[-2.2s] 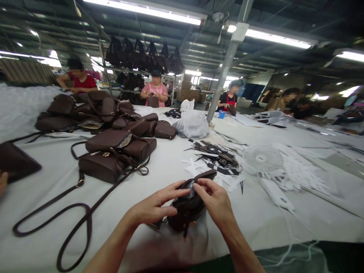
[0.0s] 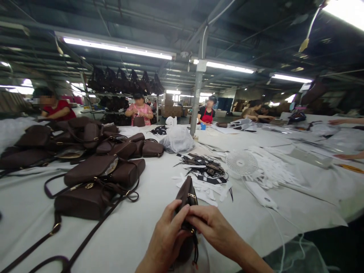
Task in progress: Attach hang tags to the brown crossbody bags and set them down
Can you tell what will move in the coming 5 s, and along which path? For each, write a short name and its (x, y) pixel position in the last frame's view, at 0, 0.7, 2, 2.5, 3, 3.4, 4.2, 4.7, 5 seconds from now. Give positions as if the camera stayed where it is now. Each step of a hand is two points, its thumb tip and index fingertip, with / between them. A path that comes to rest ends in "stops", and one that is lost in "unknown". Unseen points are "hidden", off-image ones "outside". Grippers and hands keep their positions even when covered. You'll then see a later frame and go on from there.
brown crossbody bag: (186, 220) (180, 215) (178, 225) (182, 219) (188, 222) (189, 219) (189, 222) (186, 227) (188, 226)
left hand: (179, 227)/(186, 208) (166, 219)/(175, 216) (171, 209)/(176, 194) (166, 204)/(171, 205) (155, 202)/(156, 209) (160, 200)/(161, 202) (158, 211)/(160, 206) (160, 221)/(168, 207) (166, 219)/(172, 206)
right hand: (188, 219)/(182, 226) (188, 189)/(186, 192) (171, 199)/(170, 203) (184, 213)/(183, 197) (199, 210)/(195, 201) (188, 203)/(185, 194) (171, 207)/(166, 207) (176, 214)/(169, 213) (176, 214)/(169, 213)

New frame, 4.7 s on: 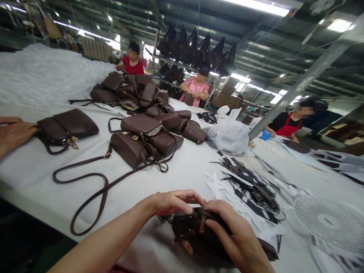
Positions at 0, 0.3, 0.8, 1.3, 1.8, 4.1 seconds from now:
brown crossbody bag: (209, 235) (213, 240) (213, 239) (210, 244) (214, 240) outside
left hand: (193, 217)/(203, 207) (198, 219)/(209, 210) (192, 216)/(202, 210) (193, 225)/(203, 214) (200, 232)/(201, 210) (144, 179)/(144, 182)
right hand: (211, 221)/(204, 215) (211, 221)/(204, 216) (207, 220)/(201, 215) (208, 227)/(203, 223) (211, 224)/(207, 220) (300, 190)/(299, 188)

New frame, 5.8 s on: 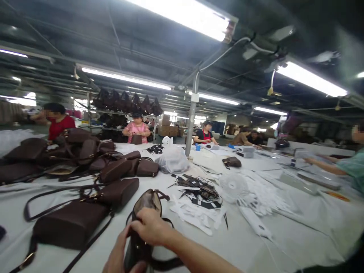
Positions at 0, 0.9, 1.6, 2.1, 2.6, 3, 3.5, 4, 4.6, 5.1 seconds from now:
brown crossbody bag: (144, 227) (151, 216) (151, 213) (151, 213) (151, 213) (151, 213) (147, 219) (145, 226) (141, 231) (142, 228)
black hang tag with string: hidden hidden hidden hidden (194, 209) (173, 256) hidden hidden hidden hidden
left hand: (137, 251)/(128, 223) (140, 223)/(144, 217) unknown
right hand: (138, 216)/(143, 221) (159, 268)/(151, 264) unknown

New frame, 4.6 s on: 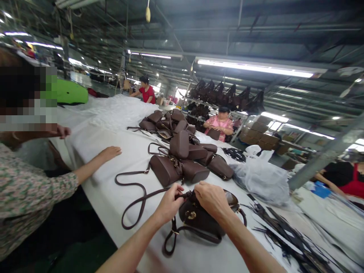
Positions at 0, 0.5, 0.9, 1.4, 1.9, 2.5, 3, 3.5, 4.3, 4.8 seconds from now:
brown crossbody bag: (208, 213) (209, 211) (210, 211) (209, 211) (210, 210) (211, 210) (212, 207) stops
black hang tag with string: hidden hidden (204, 214) (204, 212) (206, 211) (206, 211) (192, 211) (189, 183) (173, 190) (163, 195)
left hand: (182, 200)/(184, 193) (191, 198)/(193, 194) (189, 196)/(191, 198) (186, 190)/(188, 194) (190, 190)/(189, 190) (190, 193)/(187, 193) (180, 187)/(181, 186) (178, 186)/(182, 185) (183, 191)/(183, 192) (164, 204)/(168, 188)
right hand: (197, 189)/(199, 195) (196, 193)/(197, 197) (198, 191)/(195, 193) (192, 191)/(190, 196) (193, 190)/(193, 197) (196, 191)/(194, 193) (203, 211)/(198, 215) (196, 189)/(188, 187) (185, 193)/(183, 192) (216, 197)/(213, 180)

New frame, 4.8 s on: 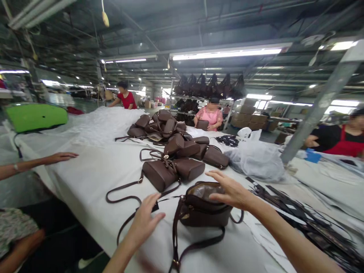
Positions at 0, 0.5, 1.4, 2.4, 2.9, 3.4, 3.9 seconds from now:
brown crossbody bag: (206, 206) (213, 209) (218, 204) (222, 232) (208, 230) (193, 231) (201, 242)
black hang tag with string: (154, 206) (160, 249) stops
left hand: (160, 215)/(161, 197) (186, 196)/(194, 185) (195, 222)/(194, 212) (197, 195)/(195, 200) (189, 161)/(188, 164) (180, 167)/(180, 169) (192, 176)/(187, 177)
right hand: (210, 194)/(204, 177) (215, 187)/(214, 191) (183, 248)/(188, 207) (211, 222)/(208, 233) (256, 220)/(254, 237) unknown

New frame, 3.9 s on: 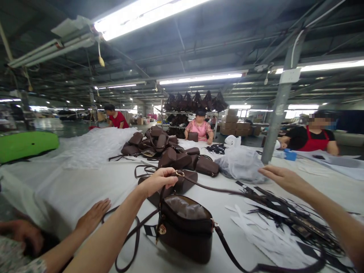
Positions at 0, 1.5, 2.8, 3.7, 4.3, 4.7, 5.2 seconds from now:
brown crossbody bag: (185, 229) (187, 220) (189, 223) (193, 216) (189, 219) (193, 223) (196, 228)
left hand: (179, 182)/(176, 183) (164, 160)/(168, 166) (187, 181)/(186, 185) (185, 171)/(180, 178) (176, 165)/(175, 173) (196, 180)/(188, 186) (190, 189)/(187, 187)
right hand: (257, 163)/(257, 173) (208, 189)/(213, 196) (202, 175)/(203, 181) (189, 177)/(189, 180) (203, 182)/(206, 188) (192, 181)/(196, 183) (211, 173)/(209, 177)

